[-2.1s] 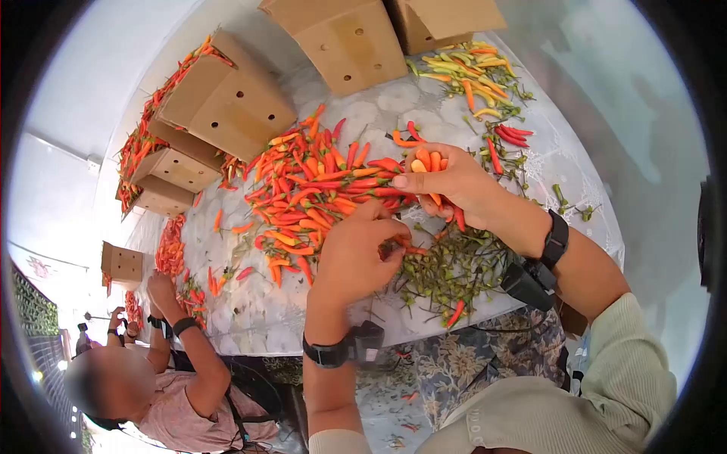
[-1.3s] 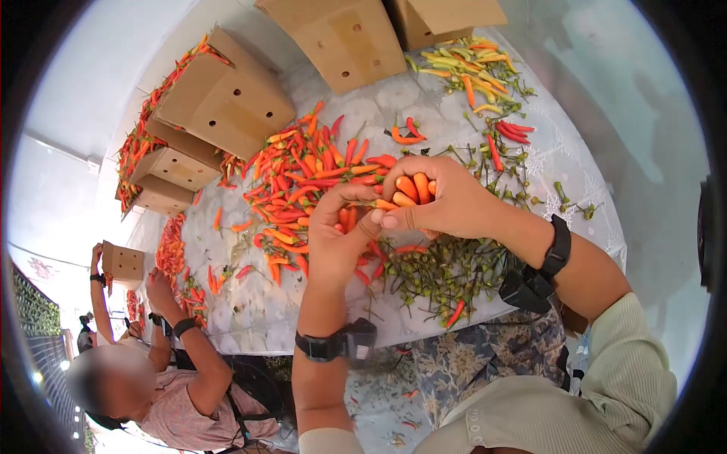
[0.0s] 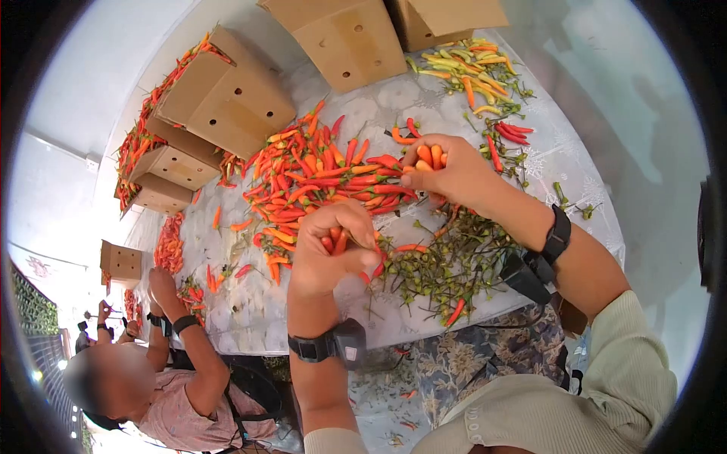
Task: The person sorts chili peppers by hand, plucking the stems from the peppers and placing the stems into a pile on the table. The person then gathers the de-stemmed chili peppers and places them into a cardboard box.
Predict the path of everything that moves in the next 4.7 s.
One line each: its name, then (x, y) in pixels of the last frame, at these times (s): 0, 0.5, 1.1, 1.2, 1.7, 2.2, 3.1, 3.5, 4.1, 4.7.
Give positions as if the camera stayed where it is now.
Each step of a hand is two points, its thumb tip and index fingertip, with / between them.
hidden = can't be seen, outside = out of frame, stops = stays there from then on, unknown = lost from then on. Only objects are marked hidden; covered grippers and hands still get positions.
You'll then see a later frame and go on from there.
bunch of orange chili peppers: (429, 158) (426, 160) (426, 163) (423, 167) (413, 194) (413, 207) (417, 182) (425, 160) (421, 166) (410, 193)
small handful of red and orange chili peppers: (336, 239) (351, 229) (343, 221) (332, 221) (348, 220) (348, 223) (324, 232) (317, 242) (349, 236) (347, 222)
left hand: (374, 255)/(366, 238) (386, 231)/(382, 209) (370, 211)/(369, 200) (362, 205)/(360, 193) (379, 209)/(374, 197) (377, 220)/(375, 218) (344, 240)/(349, 235) (346, 254)/(334, 246) (382, 236)/(377, 224) (381, 223)/(377, 211)
right hand: (403, 183)/(409, 169) (402, 185)/(411, 170) (398, 188)/(408, 174) (396, 194)/(407, 180) (390, 231)/(402, 208) (395, 251)/(400, 228) (401, 210)/(402, 189) (399, 176)/(410, 176) (393, 180)/(405, 182) (395, 235)/(401, 200)

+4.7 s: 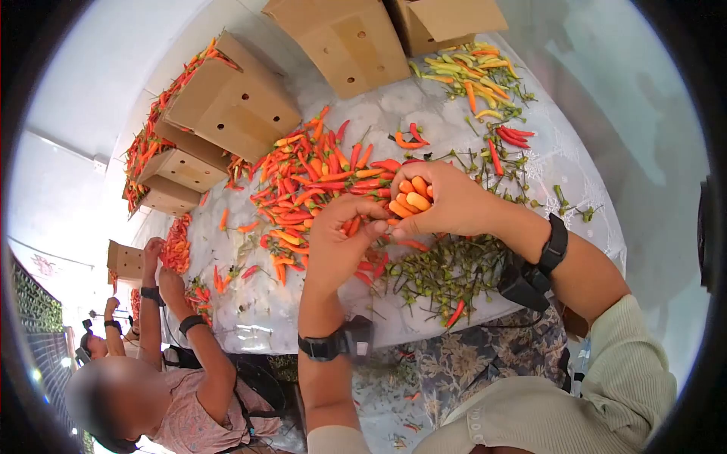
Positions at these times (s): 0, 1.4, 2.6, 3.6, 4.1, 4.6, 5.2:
bunch of orange chili peppers: (411, 196) (435, 314) (424, 210) (433, 190) (434, 176) (457, 166) (452, 180)
small handful of red and orange chili peppers: (351, 225) (367, 334) hidden (375, 220) (357, 219) (380, 240) (345, 219)
left hand: (383, 225)/(380, 214) (407, 344)/(404, 329) (399, 248)/(398, 236) (402, 220)/(400, 213) (392, 216)/(386, 215) (420, 260)/(420, 234) (304, 188)/(344, 168)
right hand: (397, 237)/(403, 203) (422, 366)/(414, 328) (418, 260)/(416, 215) (415, 227)/(418, 193) (414, 205)/(415, 182) (443, 134)/(421, 144) (434, 149)/(423, 164)

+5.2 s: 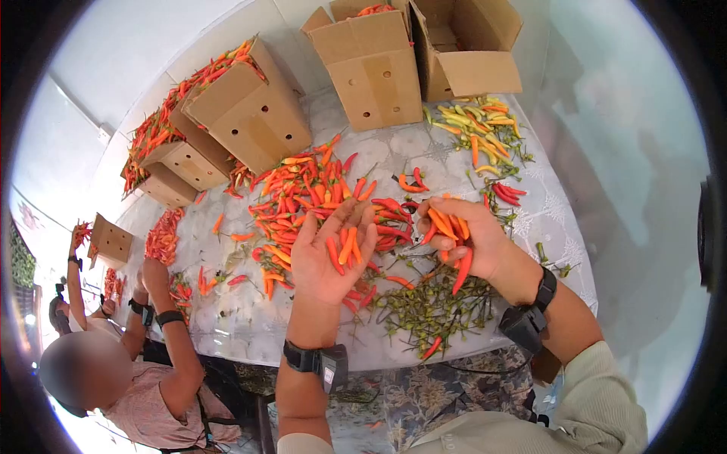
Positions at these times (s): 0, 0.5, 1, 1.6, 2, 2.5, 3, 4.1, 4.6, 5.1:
bunch of orange chili peppers: (449, 229) (390, 249) (406, 257) (425, 210) outside outside hidden hidden hidden hidden
small handful of red and orange chili peppers: (344, 249) (374, 252) hidden hidden hidden hidden hidden hidden hidden hidden
yellow-orange chili pepper: hidden hidden hidden hidden hidden hidden hidden hidden (414, 195) (388, 227)
left hand: (311, 212)/(351, 201) (343, 221)/(383, 205) (369, 247)/(386, 203) (380, 243)/(369, 209) (319, 215)/(315, 212) (336, 221)/(323, 203) (346, 219)/(332, 196) (242, 223)/(220, 214) (380, 227)/(369, 201) (393, 242)/(385, 226)
right hand: (438, 199)/(425, 211) (374, 266)/(392, 242) (391, 279)/(398, 252) (408, 227)/(409, 217) outside outside outside (391, 225)/(371, 217) (444, 187)/(440, 174) (414, 222)/(411, 209)

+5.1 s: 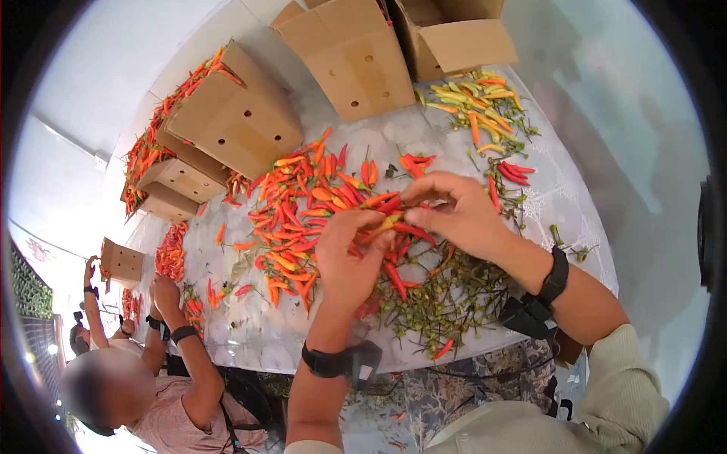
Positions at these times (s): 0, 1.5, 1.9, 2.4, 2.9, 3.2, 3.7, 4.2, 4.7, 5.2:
bunch of red chili peppers: hidden hidden hidden (377, 237) (373, 248) (350, 239) (358, 236) (371, 237) (377, 246) (366, 235)
yellow-orange chili pepper: (384, 225) (332, 228) (342, 227) hidden hidden hidden hidden hidden hidden hidden
left hand: (391, 240)/(381, 224) (346, 214)/(346, 217) (361, 219)/(352, 216) (398, 236)/(385, 217) (395, 244)/(392, 237) (331, 214)/(345, 211) (380, 229)/(378, 227) (390, 237)/(387, 220) (403, 251)/(399, 237) (363, 224)/(376, 226)
right hand: (412, 217)/(408, 202) (415, 207)/(402, 192) (416, 207)/(416, 198) (403, 226)/(409, 218) (405, 241)/(409, 236) (422, 203)/(424, 191) (414, 225)/(422, 214) (400, 246)/(406, 235) (401, 236)/(406, 233) (419, 194)/(421, 203)

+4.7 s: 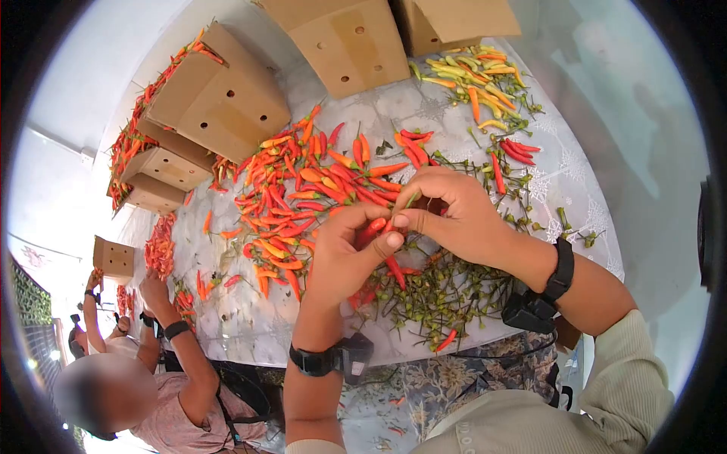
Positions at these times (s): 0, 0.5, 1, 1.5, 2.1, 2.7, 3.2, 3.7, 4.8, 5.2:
bunch of red chili peppers: (373, 230) (359, 218) (321, 205) (336, 206) (372, 224) (377, 219) (335, 213) (340, 211) (369, 225) (349, 221)
left hand: (401, 236)/(397, 220) (356, 207)/(371, 208) (326, 196)/(336, 195) (348, 195)/(353, 190) (397, 228)/(392, 214) (394, 223)/(392, 215) (354, 209)/(351, 203) (359, 201)/(367, 196) (390, 227)/(388, 216) (373, 217)/(368, 216)
right hand: (399, 219)/(404, 215) (419, 172)/(420, 182) (421, 226)/(419, 219) (412, 207)/(410, 192) (406, 221)/(414, 214) (407, 205)/(413, 213) (449, 199)/(442, 191) (421, 202)/(421, 187) (426, 176)/(425, 189) (431, 198)/(435, 190)

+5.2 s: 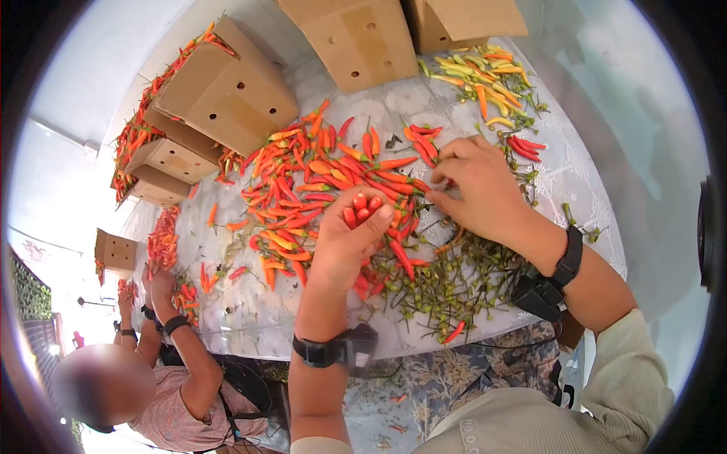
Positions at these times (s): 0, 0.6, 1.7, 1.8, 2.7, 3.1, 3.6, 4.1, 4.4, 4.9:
bunch of red chili peppers: (361, 210) (370, 211) (383, 214) (383, 215) (350, 204) (375, 211) (377, 223) (379, 219) (344, 210) (332, 206)
orange chili pepper: hidden hidden hidden hidden hidden (408, 209) (411, 226) (404, 219) (354, 202) hidden
left hand: (385, 207)/(380, 205) (403, 210)/(396, 197) (411, 218)/(410, 209) (412, 219)/(411, 209) (369, 197)/(370, 189) (400, 207)/(399, 204) (411, 237)/(406, 218) (398, 224)/(399, 210) (344, 205)/(349, 185) (347, 190)/(360, 190)
right hand: (442, 190)/(445, 182) (415, 227)/(424, 214) (421, 211)/(435, 207) (422, 210)/(434, 207) (443, 220)/(434, 210) (422, 203)/(422, 196) (422, 213)/(422, 214) (439, 171)/(433, 181) (456, 155)/(450, 156) (433, 172)/(437, 168)

